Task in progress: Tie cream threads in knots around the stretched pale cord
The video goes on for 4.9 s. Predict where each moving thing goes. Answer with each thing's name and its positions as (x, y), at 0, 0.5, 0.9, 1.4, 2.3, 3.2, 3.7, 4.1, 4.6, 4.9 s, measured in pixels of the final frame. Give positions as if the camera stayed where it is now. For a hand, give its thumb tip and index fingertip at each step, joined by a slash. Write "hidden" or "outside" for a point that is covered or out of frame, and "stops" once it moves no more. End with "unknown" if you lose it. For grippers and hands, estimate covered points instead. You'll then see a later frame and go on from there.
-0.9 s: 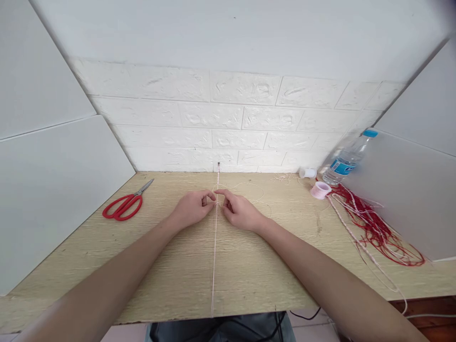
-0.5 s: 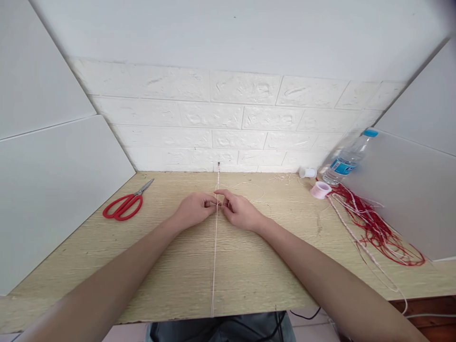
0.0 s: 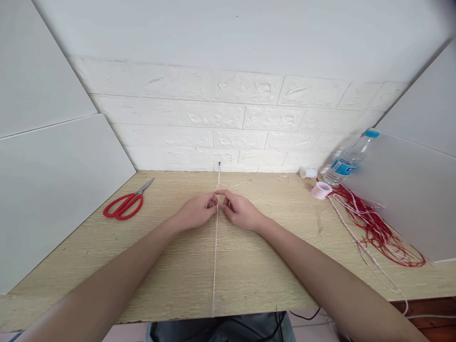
left hand: (220, 206)/(216, 211) (208, 190)/(205, 196) (189, 177)/(186, 181) (184, 177)/(176, 171) (211, 200)/(206, 204) (202, 182)/(198, 186) (202, 192)/(199, 193) (210, 205)/(207, 205) (209, 205)/(205, 209) (209, 206)/(204, 208)
right hand: (225, 208)/(215, 194) (229, 206)/(216, 194) (229, 207)/(216, 194) (229, 209)/(216, 195) (228, 209)/(216, 197) (232, 201)/(220, 190) (236, 201)/(231, 195) (236, 203)/(235, 204) (233, 203)/(237, 206) (233, 211)/(238, 213)

